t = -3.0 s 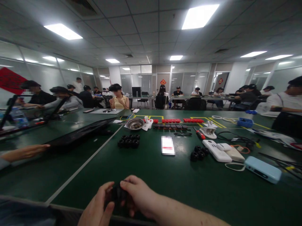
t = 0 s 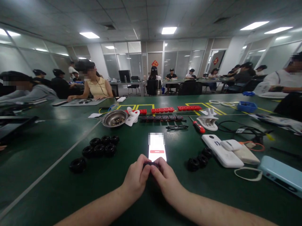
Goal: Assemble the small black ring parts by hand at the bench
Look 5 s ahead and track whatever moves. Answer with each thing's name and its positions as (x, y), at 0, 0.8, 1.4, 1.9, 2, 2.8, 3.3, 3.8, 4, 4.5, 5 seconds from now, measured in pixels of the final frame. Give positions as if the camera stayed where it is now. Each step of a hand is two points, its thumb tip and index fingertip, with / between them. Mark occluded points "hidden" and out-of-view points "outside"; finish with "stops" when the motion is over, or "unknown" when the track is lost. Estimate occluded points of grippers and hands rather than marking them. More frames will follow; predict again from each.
left hand: (149, 165)/(150, 168) (150, 165)/(148, 158) (150, 176)/(157, 172) (152, 171)/(151, 158) (154, 175)/(153, 161) (154, 172)/(154, 160) (153, 172)/(152, 156) (154, 175)/(154, 160) (154, 172)/(153, 159) (152, 170)/(152, 159) (152, 169)/(152, 158)
right hand: (150, 167)/(152, 169) (154, 170)/(154, 153) (161, 154)/(154, 170) (158, 157)/(154, 161) (156, 160)/(156, 168) unknown

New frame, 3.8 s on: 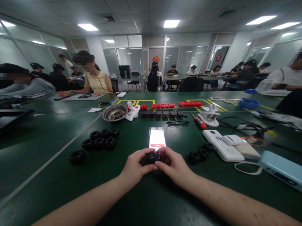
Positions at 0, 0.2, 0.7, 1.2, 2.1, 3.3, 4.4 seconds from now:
left hand: (155, 167)/(156, 153) (155, 164)/(154, 152) (153, 162)/(153, 151) (153, 161)/(153, 150) (154, 164)/(154, 149) (153, 162)/(154, 151) (153, 161)/(154, 151)
right hand: (156, 163)/(156, 158) (162, 150)/(158, 149) (156, 162)/(154, 159) (157, 159)/(157, 156) (157, 156)/(160, 162) (157, 162)/(157, 158) (157, 159)/(155, 156)

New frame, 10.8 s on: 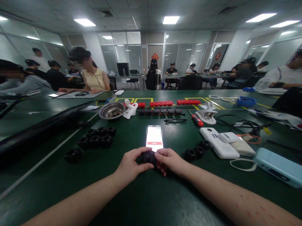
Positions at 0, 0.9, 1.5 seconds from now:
right hand: (154, 154)/(156, 162) (155, 148)/(156, 164) (155, 148)/(156, 165)

